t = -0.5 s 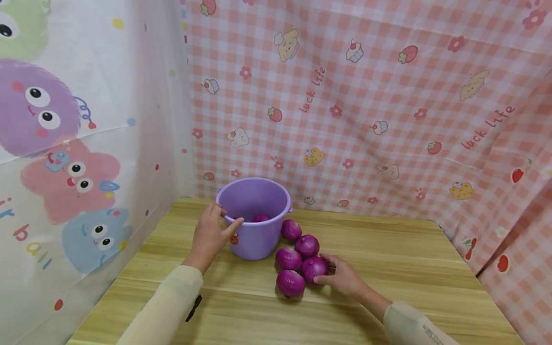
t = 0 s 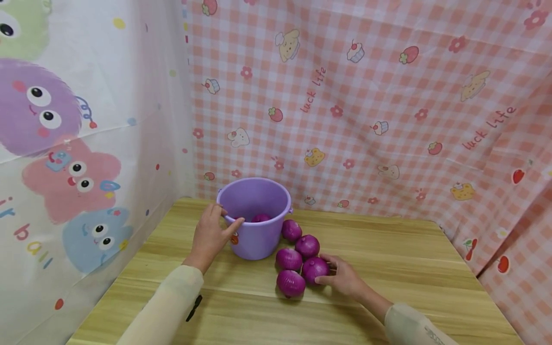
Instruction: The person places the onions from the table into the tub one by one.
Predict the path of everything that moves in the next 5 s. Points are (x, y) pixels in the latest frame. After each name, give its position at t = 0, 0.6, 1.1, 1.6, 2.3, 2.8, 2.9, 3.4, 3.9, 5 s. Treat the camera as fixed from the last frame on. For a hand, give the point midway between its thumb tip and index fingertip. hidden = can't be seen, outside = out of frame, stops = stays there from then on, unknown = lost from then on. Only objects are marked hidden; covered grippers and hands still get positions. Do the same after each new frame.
purple onion: (316, 270) (316, 268) (316, 260) (317, 251) (316, 243) (317, 236) (316, 234) (315, 223) (305, 211) (291, 190)
right hand: (314, 261) (315, 260) (316, 251) (318, 244) (318, 236) (318, 230) (317, 228) (317, 218) (307, 206) (291, 185)

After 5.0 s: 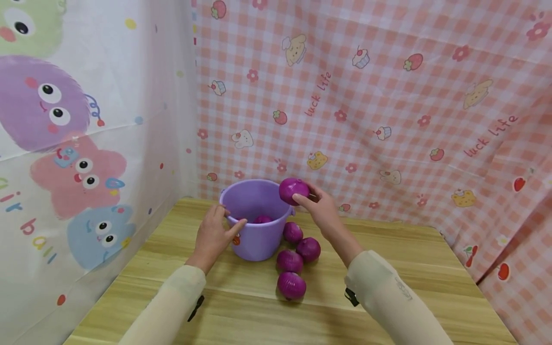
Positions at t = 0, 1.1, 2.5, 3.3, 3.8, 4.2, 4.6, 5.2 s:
purple onion: (294, 192) (269, 190) hidden hidden hidden hidden hidden hidden
right hand: (295, 187) (271, 186) (302, 188) (313, 212) (315, 228) (309, 236) stops

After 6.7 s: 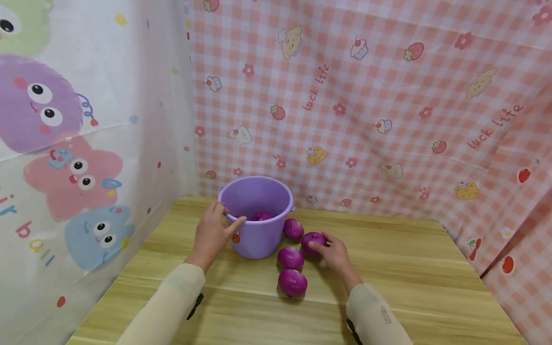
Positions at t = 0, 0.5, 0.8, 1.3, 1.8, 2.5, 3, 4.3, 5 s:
purple onion: (314, 243) (319, 231) (319, 227) (318, 220) (314, 213) (305, 205) (301, 202) (282, 196) (278, 197)
right hand: (313, 234) (319, 224) (319, 219) (319, 212) (314, 206) (306, 197) (303, 194) (284, 188) (282, 189)

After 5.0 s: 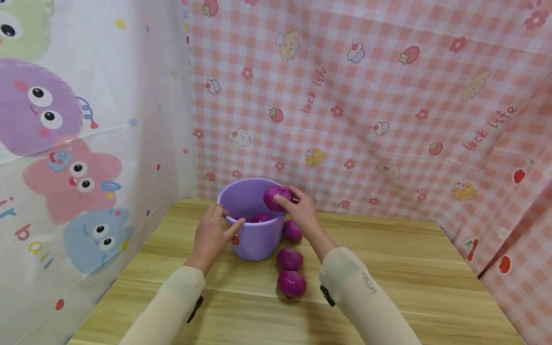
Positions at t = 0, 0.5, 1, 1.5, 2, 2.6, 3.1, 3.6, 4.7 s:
right hand: (281, 190) (281, 191) (280, 190) (281, 189) (291, 190) (307, 211) (306, 236) (297, 258) (290, 274)

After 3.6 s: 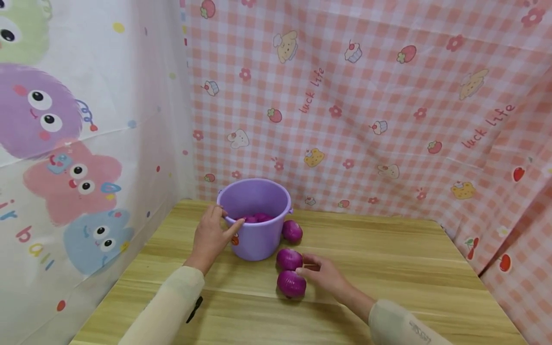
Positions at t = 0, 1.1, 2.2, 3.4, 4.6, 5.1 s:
purple onion: (292, 284) (290, 284) (290, 264) (304, 226) (304, 202) (301, 198)
right hand: (296, 258) (290, 274) (290, 255) (305, 220) (305, 197) (302, 194)

